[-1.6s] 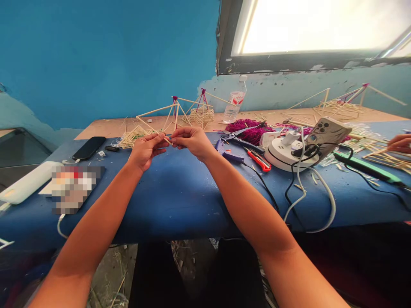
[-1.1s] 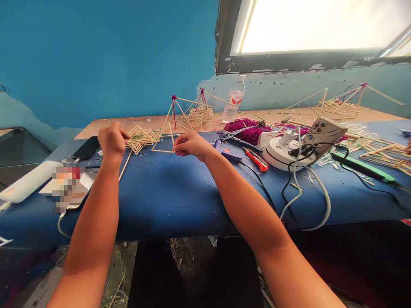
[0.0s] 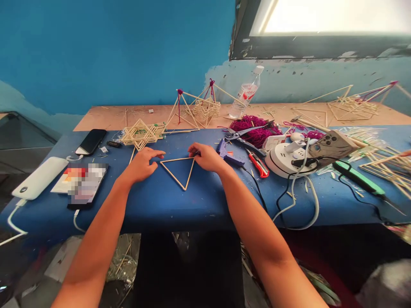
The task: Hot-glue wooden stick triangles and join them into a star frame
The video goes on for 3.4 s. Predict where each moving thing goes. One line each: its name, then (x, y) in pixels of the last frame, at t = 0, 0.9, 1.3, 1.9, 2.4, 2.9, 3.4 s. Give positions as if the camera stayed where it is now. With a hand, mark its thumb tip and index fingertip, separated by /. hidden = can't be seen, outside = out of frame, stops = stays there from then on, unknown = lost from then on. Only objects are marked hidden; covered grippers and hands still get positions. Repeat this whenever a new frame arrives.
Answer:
wooden stick triangle: (180, 169) (180, 171) (180, 171) (181, 172) (171, 190) stops
left hand: (156, 164)/(166, 155) (157, 168)/(159, 159) (156, 167)/(156, 161) (161, 164)/(160, 159) (164, 173)/(160, 165) (164, 175)/(164, 166) (164, 176)/(164, 166)
right hand: (198, 158)/(188, 154) (199, 163)/(191, 158) (197, 164)/(188, 157) (197, 165)/(188, 159) (193, 180)/(186, 182) (175, 172)/(164, 169) (175, 174)/(166, 175)

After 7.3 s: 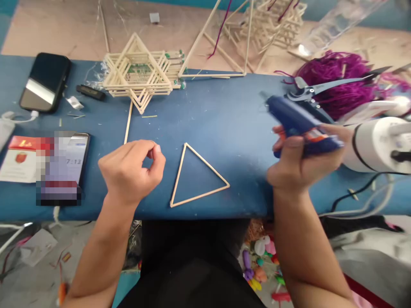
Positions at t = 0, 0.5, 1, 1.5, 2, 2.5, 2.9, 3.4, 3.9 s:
blue hot glue gun: (301, 127) (296, 202) (286, 201) (288, 203) (291, 202) (290, 198) (289, 198) (293, 204) (292, 199)
left hand: (153, 148)/(157, 154) (166, 207)/(168, 194) (181, 202)/(175, 182) (181, 202)/(171, 178) (180, 204)/(170, 178) (180, 203)/(170, 179) (181, 201)/(174, 178) stops
right hand: (283, 138)/(295, 134) (298, 211)/(290, 201) (283, 211)/(280, 200) (283, 214)/(285, 204) (284, 213)/(287, 203) (286, 209)/(285, 199) (285, 207)/(284, 198) (290, 218)/(288, 205) (291, 210)/(292, 202)

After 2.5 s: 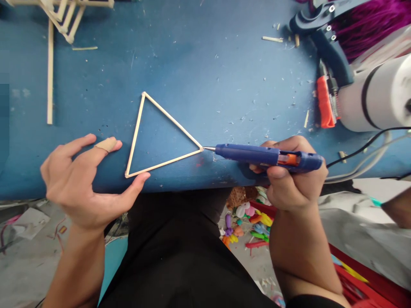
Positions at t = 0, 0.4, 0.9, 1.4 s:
right hand: (262, 171)/(264, 160) (261, 169)/(263, 160) (265, 181)/(266, 168) (268, 172)/(271, 164)

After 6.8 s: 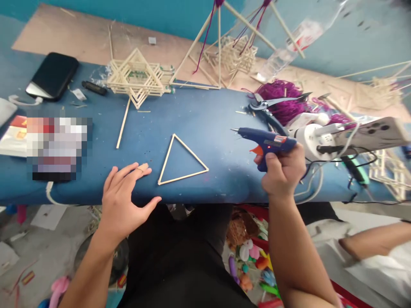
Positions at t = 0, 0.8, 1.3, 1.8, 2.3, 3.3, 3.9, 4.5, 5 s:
wooden stick triangle: (180, 163) (180, 163) (180, 163) (180, 163) (181, 162) (184, 159) (185, 160) (214, 103) (221, 52)
blue hot glue gun: (266, 143) (276, 116) (251, 111) (246, 124) (261, 128) stops
left hand: (155, 189)/(151, 169) (154, 189)/(149, 169) (153, 188)/(150, 171) (161, 185)/(150, 164) (174, 177)/(163, 153) (171, 163)/(160, 147) (184, 166)/(168, 146) (162, 137)/(164, 127) (212, 78)/(203, 79)
right hand: (266, 153)/(270, 143) (264, 123)/(275, 122) (257, 126)/(247, 109) (245, 142)/(240, 123) (196, 175)/(199, 147) (203, 159)/(204, 145) (200, 154)/(197, 152) (238, 107)/(237, 108) (246, 47)/(239, 65)

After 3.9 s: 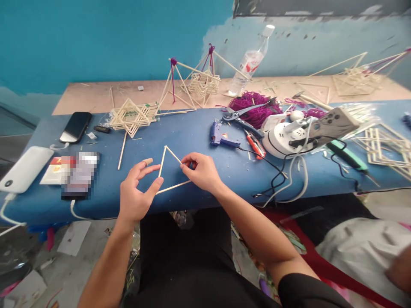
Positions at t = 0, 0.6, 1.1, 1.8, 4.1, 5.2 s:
wooden stick triangle: (171, 173) (176, 131) (168, 106) (174, 112) (164, 108) (166, 107)
blue-handled pruning shears: (239, 116) (239, 116) (239, 116) (239, 116) (266, 106) (284, 120)
left hand: (162, 177)/(151, 164) (147, 159)/(150, 151) (162, 121)/(163, 120) (164, 112)/(166, 116) (159, 111)/(162, 116) (158, 113)/(158, 113)
right hand: (182, 166)/(180, 165) (189, 132)/(193, 131) (177, 103)/(183, 108) (180, 103)/(179, 102) (222, 118)/(224, 113) (196, 103)/(197, 99)

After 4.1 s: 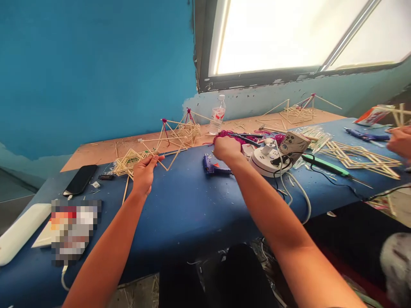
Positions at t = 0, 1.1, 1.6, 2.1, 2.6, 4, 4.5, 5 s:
wooden stick triangle: (163, 151) (164, 149) (166, 151) (166, 152) (166, 152) (166, 152) (166, 151) (173, 135)
blue-handled pruning shears: (241, 139) (255, 146) (255, 146) (255, 146) (255, 146) hidden hidden hidden
left hand: (160, 153)/(161, 157) (159, 154)/(158, 155) (161, 155)/(159, 155) (162, 156)/(160, 157) (163, 156)/(161, 157) (163, 155)/(162, 158) (161, 155)/(161, 158) (169, 165)/(167, 158)
right hand: (211, 152)/(212, 148) (187, 143)/(187, 141) (187, 141)/(190, 142) (186, 142)/(190, 144) (186, 143)/(191, 145) (174, 150)/(178, 152) (175, 150)/(177, 151) (183, 142)/(186, 143)

